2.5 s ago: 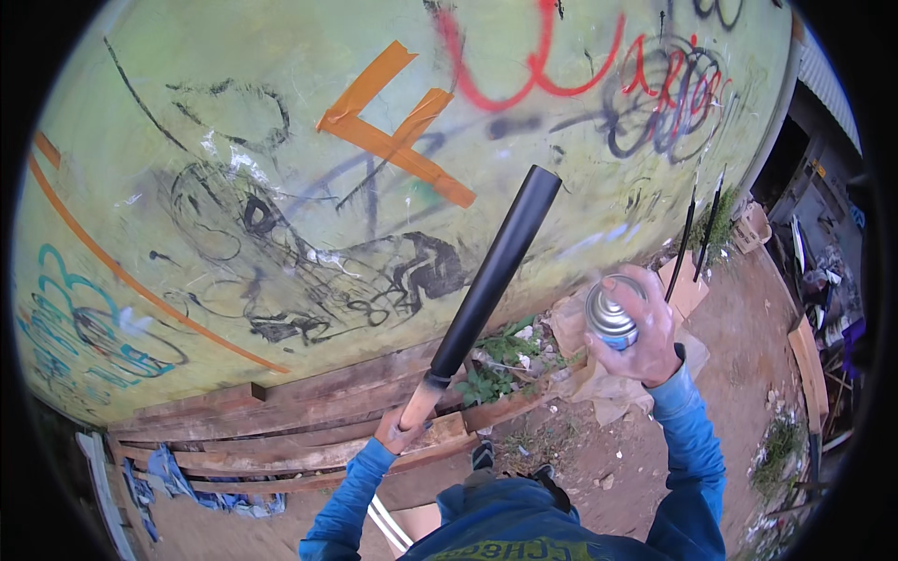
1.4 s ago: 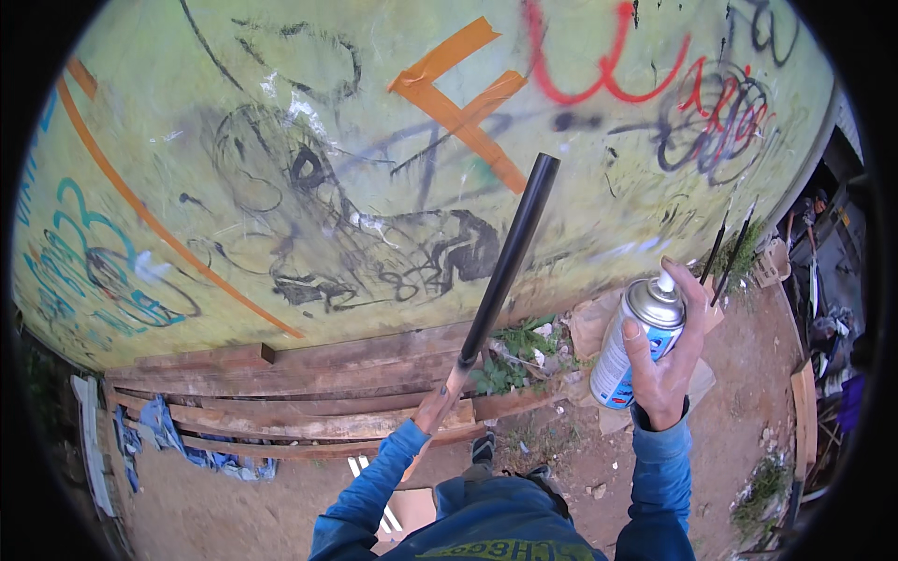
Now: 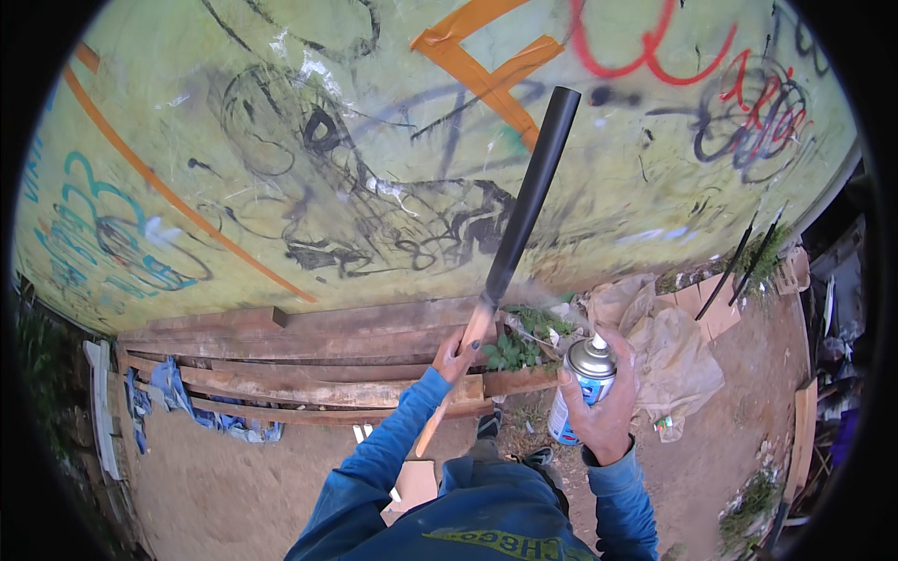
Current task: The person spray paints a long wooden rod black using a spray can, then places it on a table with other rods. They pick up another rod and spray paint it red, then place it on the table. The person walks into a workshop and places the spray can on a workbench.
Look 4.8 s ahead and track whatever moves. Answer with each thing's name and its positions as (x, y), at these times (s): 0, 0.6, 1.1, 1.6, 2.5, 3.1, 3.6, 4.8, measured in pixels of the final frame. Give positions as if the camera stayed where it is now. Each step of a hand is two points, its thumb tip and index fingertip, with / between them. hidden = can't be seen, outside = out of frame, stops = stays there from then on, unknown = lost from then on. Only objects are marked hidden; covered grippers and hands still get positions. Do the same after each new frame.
spray paint can: (581, 390) (690, 259) (576, 417) (688, 301) (570, 403) (662, 338) (537, 435) (733, 346)
pale wooden rod with black end: (485, 307) (482, 305) (489, 296) (479, 313) (473, 312) (469, 314) (462, 304) (455, 292)
left hand: (476, 341)/(478, 338) (474, 349)/(471, 337) (485, 339)/(481, 324) (482, 345)/(475, 329) (486, 337)/(480, 331) (477, 339)/(470, 326) (459, 328)/(462, 325) (472, 331)/(447, 316)
right hand: (562, 373)/(601, 331) (677, 217)/(720, 162) (549, 417)/(586, 375) (679, 253)/(725, 195) (548, 386)/(586, 336) (653, 293)/(720, 211) (513, 423)/(546, 377) (773, 296)/(799, 245)

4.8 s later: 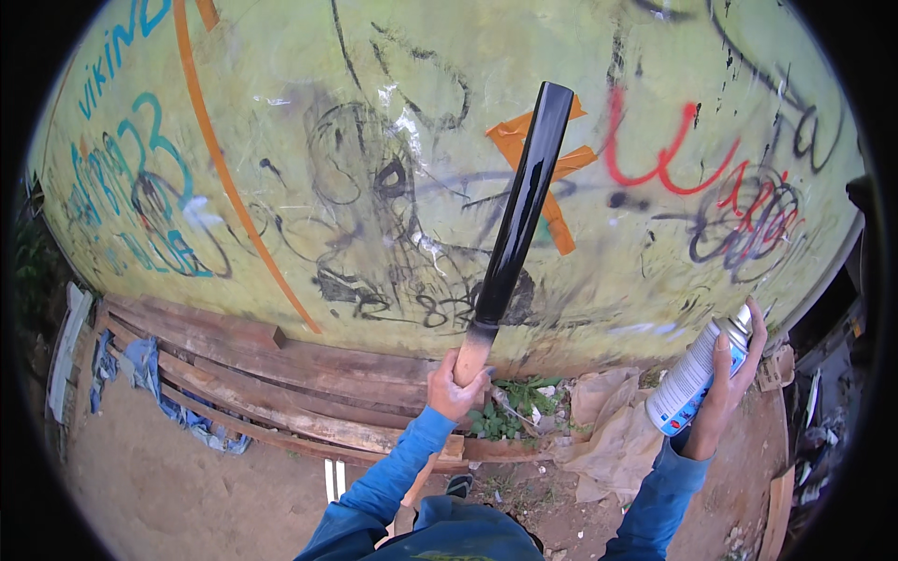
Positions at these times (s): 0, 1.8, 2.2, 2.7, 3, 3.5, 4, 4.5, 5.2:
spray paint can: (697, 376) (616, 412) (704, 302) (615, 466) (578, 485) (616, 442) (595, 485) (615, 467) (633, 461)
pale wooden rod with black end: (480, 337) (458, 295) (468, 296) (479, 281) (483, 273) (466, 272) (460, 276) (440, 286) (424, 312)
left hand: (488, 371)/(468, 355) (472, 335)/(446, 320) (478, 341)/(451, 321) (494, 320)/(461, 305) (487, 318)/(492, 305) (443, 306)/(486, 321) (436, 304)/(476, 318) (409, 305)/(463, 331) (456, 345)/(454, 345)
right hand: (725, 334)/(750, 303) (597, 411)/(664, 363) (697, 296)/(763, 231) (573, 480)/(651, 413) (521, 509)/(595, 465) (634, 431)/(684, 388) (562, 513)/(640, 452) (624, 467)/(680, 398) (650, 452)/(702, 389)

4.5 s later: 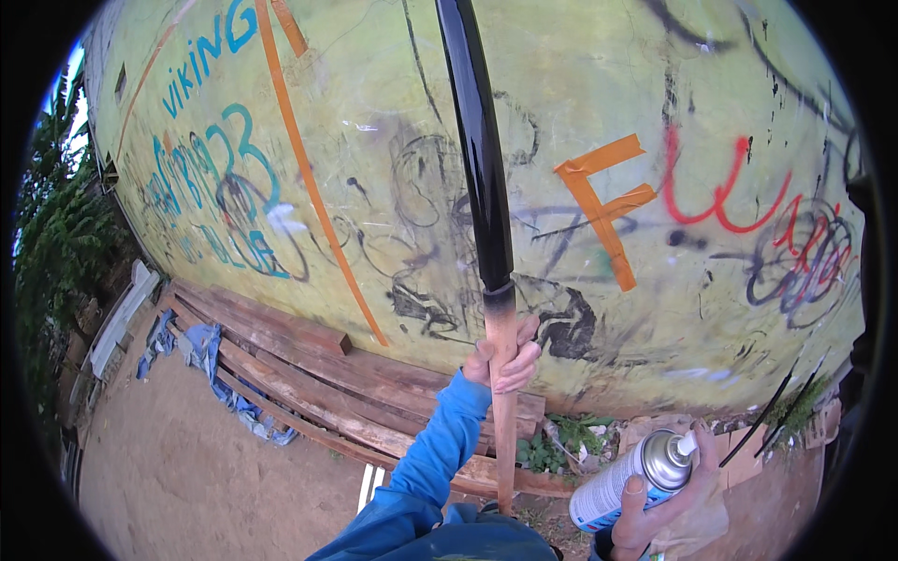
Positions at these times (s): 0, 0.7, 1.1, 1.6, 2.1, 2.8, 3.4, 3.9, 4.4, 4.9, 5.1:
spray paint can: (629, 482) (648, 482) (780, 443) (800, 427) (747, 477) (640, 468) hidden hidden hidden hidden hidden
pale wooden rod with black end: (500, 303) (484, 327) (455, 365) (432, 393) (401, 394) (345, 400) (514, 382) hidden hidden hidden hidden
left hand: (470, 316)/(515, 345) (509, 359)/(507, 360) (471, 389)/(466, 385) (434, 399)/(431, 389) (395, 393)/(395, 387) (341, 401)/(344, 393) (453, 443)/(450, 423) unknown
right hand: (635, 481)/(702, 425) (662, 471)/(725, 420) (812, 432)/(840, 344) (821, 425)/(862, 331) (701, 539)/(770, 425) (607, 499)/(641, 434) unknown

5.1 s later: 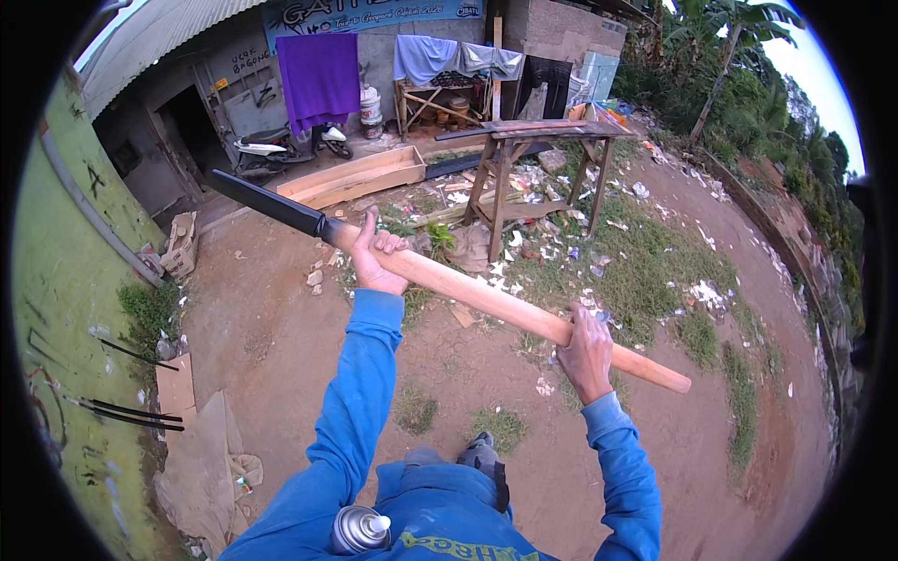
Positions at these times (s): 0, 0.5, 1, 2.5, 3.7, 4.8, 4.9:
spray paint can: (358, 530) (494, 306) (560, 196) (592, 149) (597, 156) (617, 155) (624, 149)
pale wooden rod with black end: (435, 276) (479, 135) (515, 95) (487, 131) (499, 129) (506, 122) (506, 122)
left hand: (364, 217)/(371, 209) (490, 132)/(473, 132) (514, 90)/(505, 93) (539, 107)/(536, 112) (527, 122)/(514, 122) (526, 127)/(527, 136) (535, 123)/(535, 130)
right hand: (563, 342)/(569, 308) (592, 178)/(597, 175) (588, 110)/(594, 103) (535, 123)/(533, 121) (543, 123)/(539, 118) (564, 128)/(555, 123) (569, 131)/(558, 125)

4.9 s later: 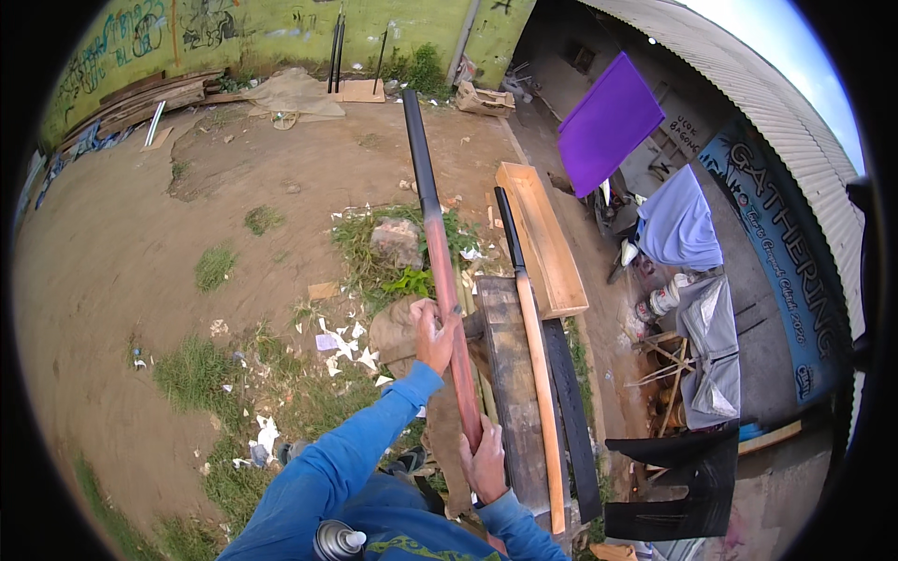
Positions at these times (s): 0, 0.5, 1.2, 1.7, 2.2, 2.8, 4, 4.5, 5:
spray paint can: (335, 541) (86, 436) hidden hidden hidden (133, 58) (210, 19) (225, 7) (228, 6)
reddish wooden rod with black end: (445, 280) (168, 189) (139, 174) (144, 154) (135, 127) (165, 58) (219, 40) (228, 33) (226, 34)
left hand: (454, 311)/(438, 313) (106, 226)/(130, 221) (115, 169)/(118, 169) (127, 143)/(128, 148) (124, 113)/(126, 120) (157, 51)/(158, 58) (207, 29)/(208, 33) (217, 22)/(214, 26) (215, 24)/(217, 26)
right hand: (461, 439)/(483, 416) (193, 346)/(194, 325) (127, 104)/(132, 100) (125, 31)/(128, 39) (95, 106)/(94, 115) (133, 57)/(134, 59) (213, 15)/(219, 19) (224, 8)/(229, 4) (231, 6)/(234, 1)

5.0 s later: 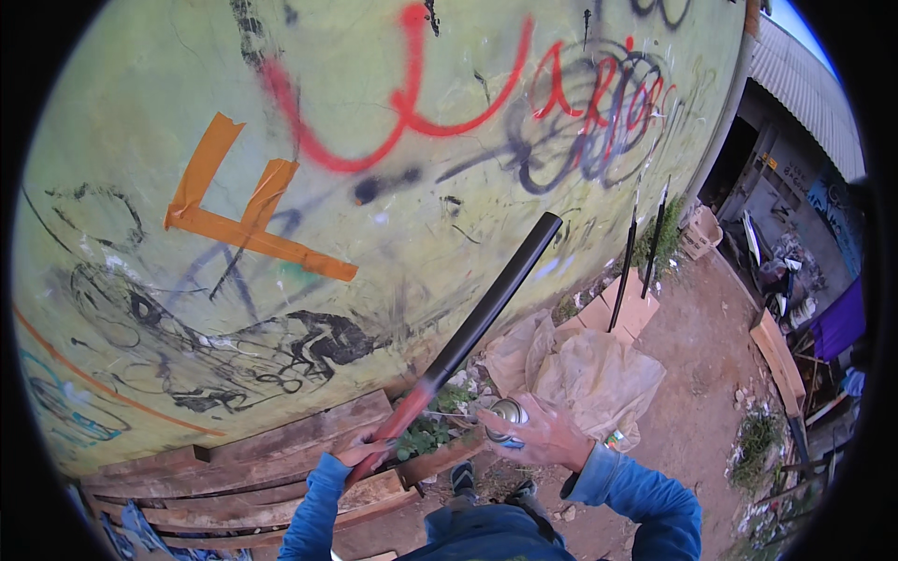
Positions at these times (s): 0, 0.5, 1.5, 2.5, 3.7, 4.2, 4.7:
spray paint can: (505, 425) (512, 414) (489, 438) (652, 240) (628, 236) (489, 443) (655, 196)
reddish wooden rod with black end: (413, 404) (417, 409) (418, 401) (415, 404) (430, 389) (429, 385) (426, 397)
left hand: (390, 446)/(395, 439) (404, 442)/(407, 430) (405, 423)/(408, 426) (406, 437)/(396, 424) (422, 415)/(424, 414) (426, 416)/(429, 410) (422, 426)/(424, 419)
right hand: (515, 409)/(511, 375) (514, 400)/(507, 365) (483, 432)/(488, 396) (657, 193)/(690, 158) (615, 199)/(632, 158) (485, 455)/(459, 425) (639, 150)/(665, 114)

